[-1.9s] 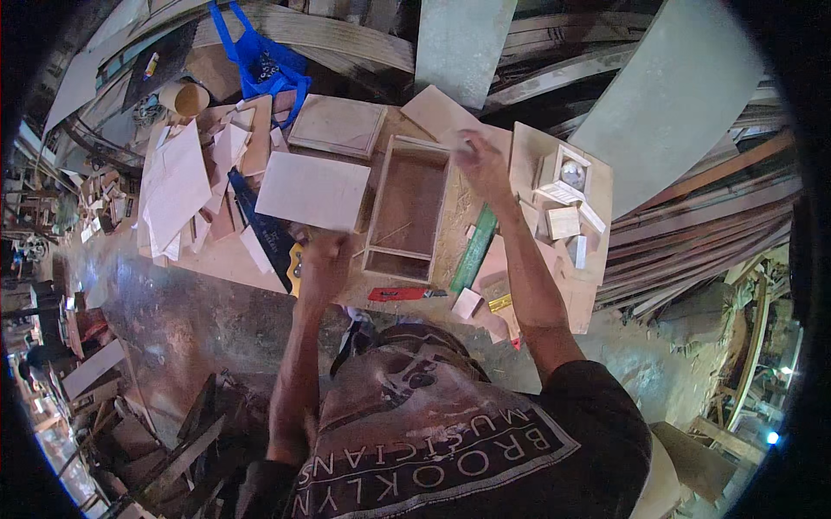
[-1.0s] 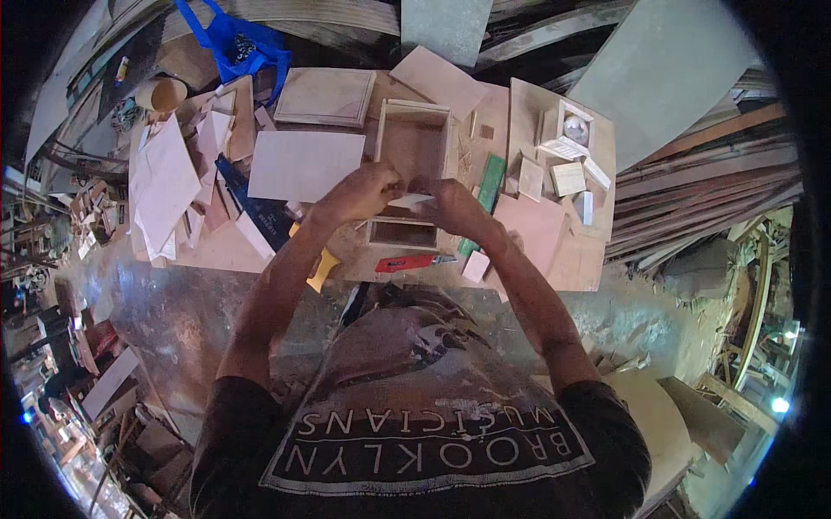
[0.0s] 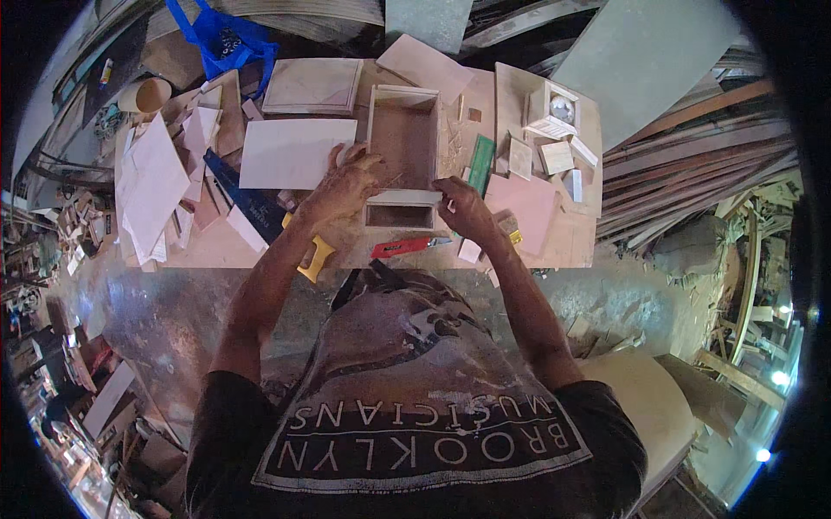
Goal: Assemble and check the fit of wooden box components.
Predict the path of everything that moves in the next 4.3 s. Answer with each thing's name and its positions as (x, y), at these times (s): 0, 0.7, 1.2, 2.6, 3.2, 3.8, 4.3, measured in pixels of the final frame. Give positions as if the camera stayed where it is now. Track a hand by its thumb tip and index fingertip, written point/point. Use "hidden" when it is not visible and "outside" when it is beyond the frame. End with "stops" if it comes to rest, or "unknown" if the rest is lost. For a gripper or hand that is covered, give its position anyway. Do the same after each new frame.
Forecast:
narrow wooden strip: (404, 197) (404, 196) (404, 198) (410, 92) stops
left hand: (374, 194)/(372, 188) (374, 189)/(370, 189) (371, 192)/(369, 191) (382, 84)/(382, 81) (382, 83)/(378, 82) (381, 85)/(381, 79) (381, 86)/(376, 84)
right hand: (441, 201)/(433, 184) (438, 206)/(437, 188) (438, 205)/(437, 188) (439, 98)/(442, 86) stops

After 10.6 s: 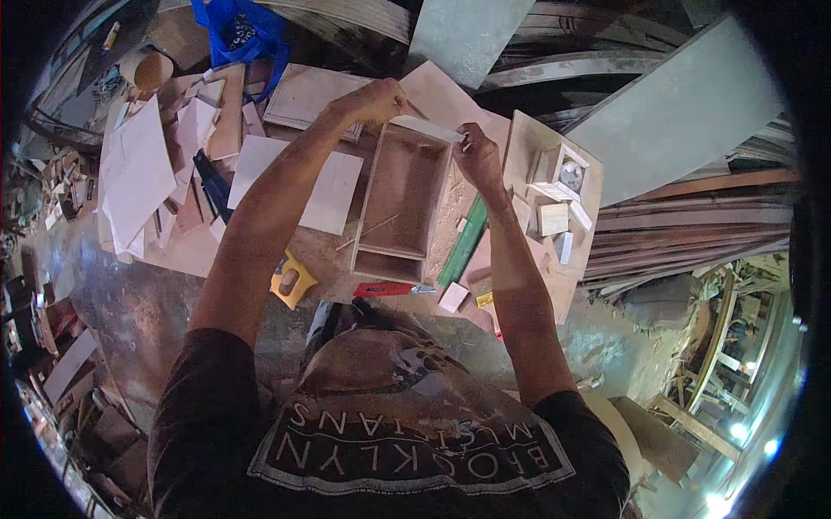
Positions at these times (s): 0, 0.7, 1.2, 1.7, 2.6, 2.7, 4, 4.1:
narrow wooden strip: (427, 128) (426, 130) (427, 128) (426, 129) (476, 144) (479, 143) (424, 116) (424, 115)
right hand: (456, 141)/(461, 129) (456, 141)/(461, 130) (456, 142)/(462, 131) (456, 141)/(461, 132) (486, 162)/(490, 153) (487, 165)/(491, 156) (439, 129)/(437, 123) (440, 129)/(439, 123)

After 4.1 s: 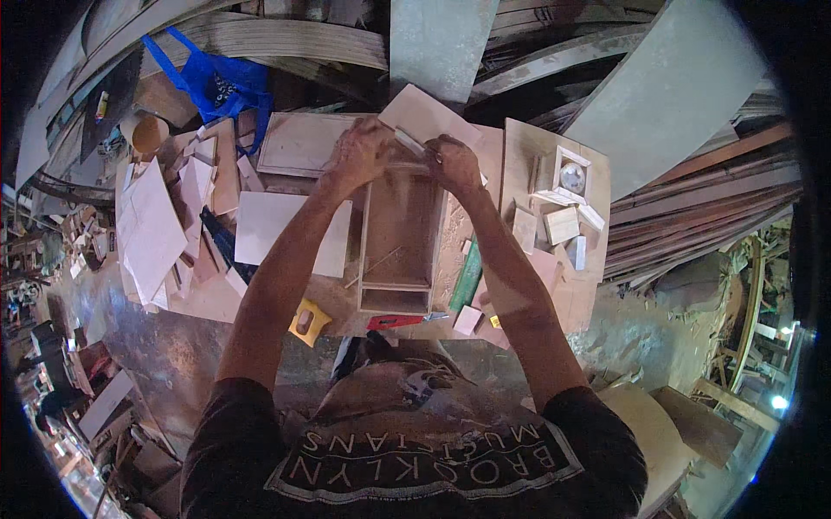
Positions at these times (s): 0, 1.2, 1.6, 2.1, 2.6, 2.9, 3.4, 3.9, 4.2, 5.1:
narrow wooden strip: (409, 143) (421, 135) (447, 130) (477, 143) (477, 156) (486, 174) stops
square plywood panel: (406, 170) (403, 174) (430, 176) (442, 176) (452, 177) (451, 181) (473, 169) (471, 224) (457, 269) (393, 327)
left hand: (386, 147)/(385, 138) (446, 204)/(441, 197) (450, 204)/(446, 201) (446, 202)/(438, 200) (449, 201)/(442, 200) (444, 199)/(437, 202) (431, 198)/(428, 190) (423, 218)/(430, 220) (406, 272)/(411, 273) (318, 364)/(324, 356)
right hand: (429, 153)/(428, 147) (431, 148)/(435, 142) (443, 144)/(452, 140) (463, 140)/(487, 140) (477, 160)/(482, 159) (467, 189)/(474, 189) (491, 188)/(495, 188) (502, 240)/(503, 220) (496, 261)/(498, 237) (417, 346)/(421, 333)

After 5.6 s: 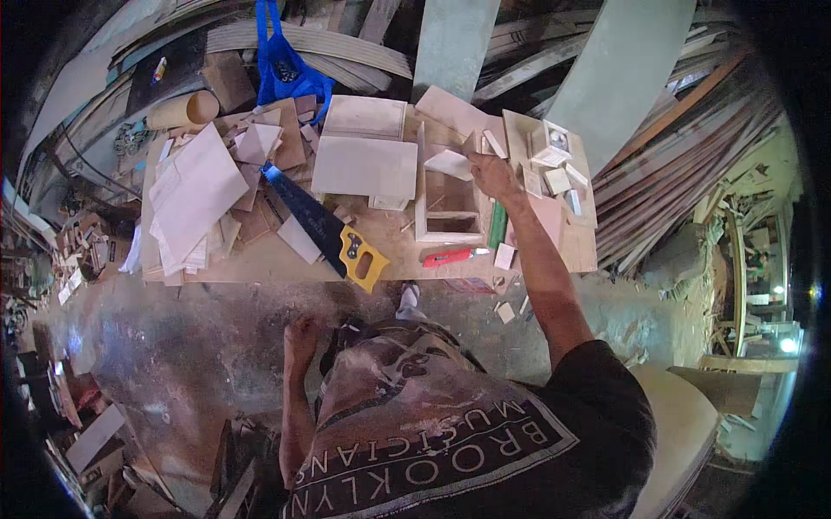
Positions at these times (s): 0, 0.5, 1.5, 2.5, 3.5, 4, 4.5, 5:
square plywood panel: (451, 165) (445, 168) (432, 178) (433, 189) (434, 192) (437, 191) (435, 197) (437, 176)
left hand: (320, 323)/(317, 318) (326, 309)/(324, 304) (329, 319)/(327, 314) (336, 316)/(332, 310) (361, 299)/(356, 292) (364, 279)/(359, 273) (365, 272)/(360, 267) (369, 268)/(364, 260)
right hand: (470, 167)/(471, 163) (467, 170)/(466, 167) (455, 180)/(448, 179) (452, 189)/(452, 188) (449, 193)/(448, 190) (456, 197)/(455, 197) (453, 197)/(454, 201) (454, 182)/(455, 184)

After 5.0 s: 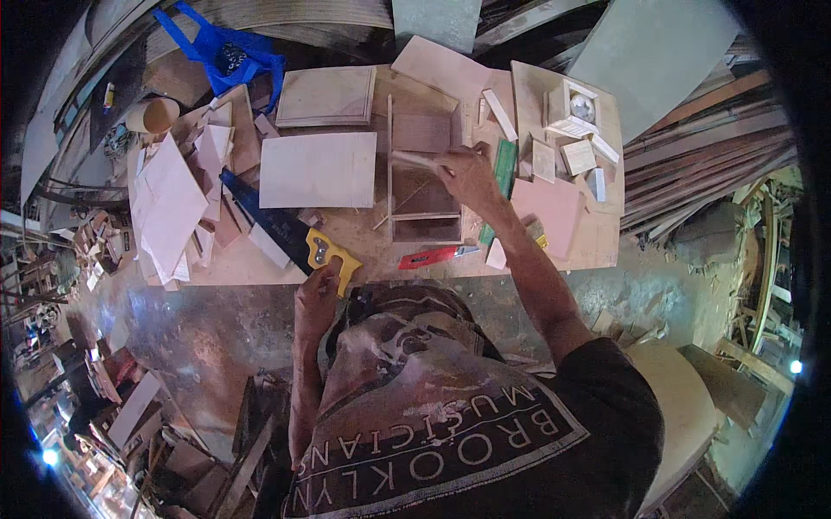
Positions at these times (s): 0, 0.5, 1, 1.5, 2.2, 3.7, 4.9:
square plywood panel: (418, 162) (443, 159) (418, 165) (413, 173) (413, 184) (429, 179) (554, 214)
left hand: (337, 277)/(333, 266) (377, 239)/(374, 226) (359, 240)/(357, 226) (339, 258)/(336, 245) (377, 224)/(377, 209) (400, 183)/(403, 182) (328, 253)/(325, 246)
right hand: (440, 169)/(441, 170) (459, 157)/(458, 141) (440, 163)/(437, 156) (431, 174)/(436, 175) (424, 185)/(427, 176) (504, 201)/(508, 195) (573, 207)/(592, 199)

